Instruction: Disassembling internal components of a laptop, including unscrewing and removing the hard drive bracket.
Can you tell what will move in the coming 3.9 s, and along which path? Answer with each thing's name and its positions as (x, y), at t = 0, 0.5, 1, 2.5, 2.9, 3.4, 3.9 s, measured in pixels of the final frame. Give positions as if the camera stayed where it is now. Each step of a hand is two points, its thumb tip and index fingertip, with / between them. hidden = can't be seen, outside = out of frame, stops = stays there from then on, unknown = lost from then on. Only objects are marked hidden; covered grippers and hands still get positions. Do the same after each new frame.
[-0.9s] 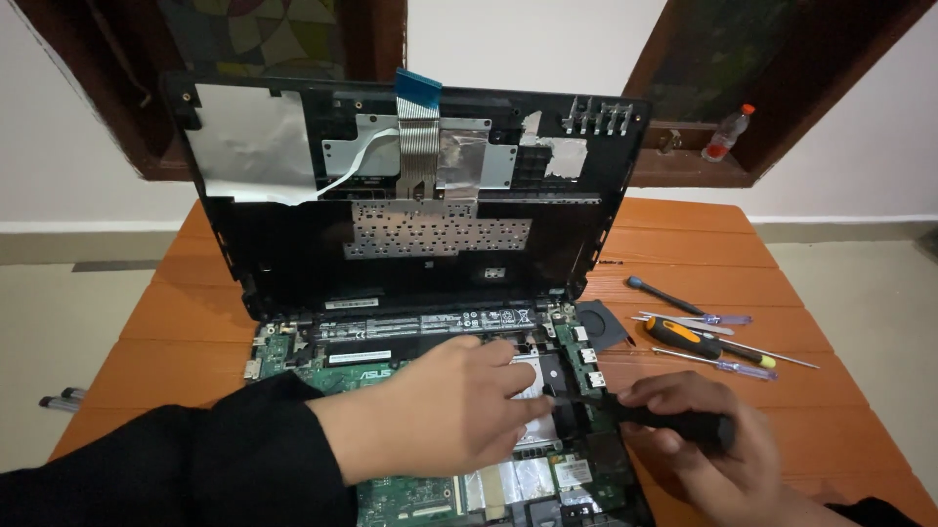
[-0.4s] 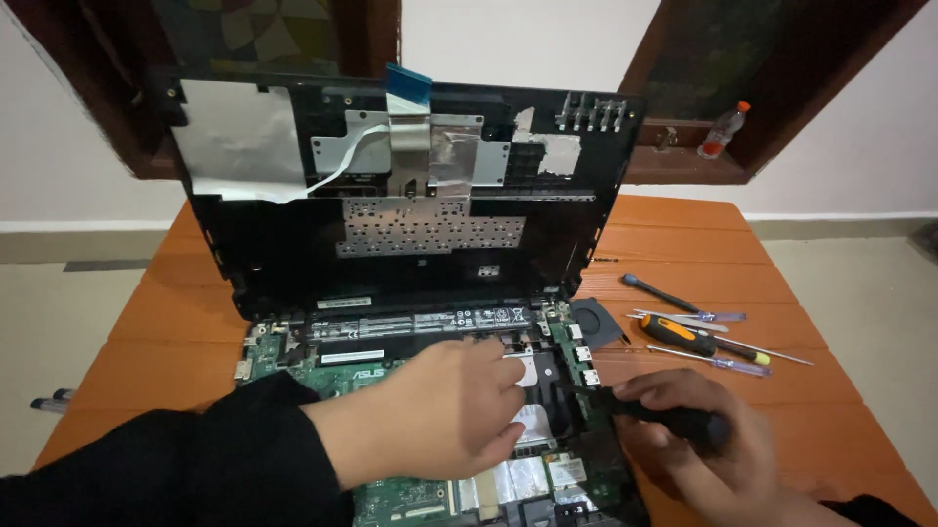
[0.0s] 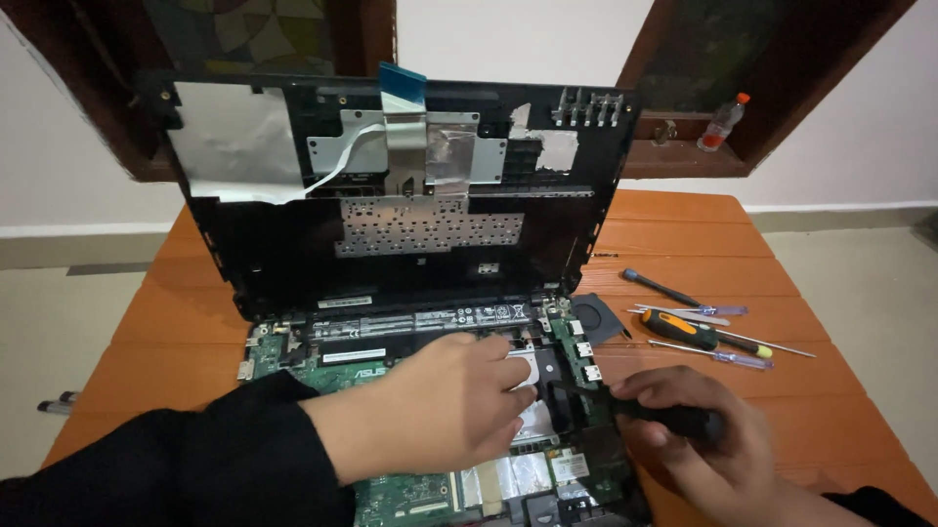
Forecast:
black flat ribbon cable: (554, 401) (551, 406) (545, 397) (551, 402) (553, 403) (537, 393) (496, 384)
left hand: (518, 425)/(510, 406) (526, 434)/(552, 402) (527, 436)/(492, 406) (525, 442)/(532, 390) (530, 438)/(561, 384) (493, 455)/(479, 410) (455, 457)/(476, 402)

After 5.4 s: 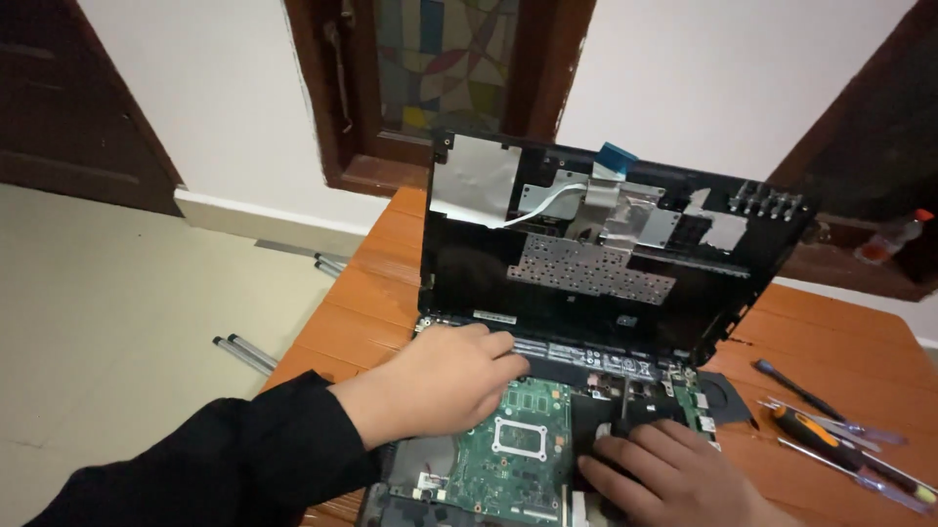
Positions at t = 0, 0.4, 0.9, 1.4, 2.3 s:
left hand: (498, 385)/(513, 371) (518, 378)/(516, 373) (521, 391)/(528, 403) (515, 378)/(535, 383) (535, 352)/(566, 303)
right hand: (598, 497)/(582, 462) (603, 517)/(573, 473) (606, 519)/(574, 475) outside/(581, 479) (601, 517)/(576, 477)

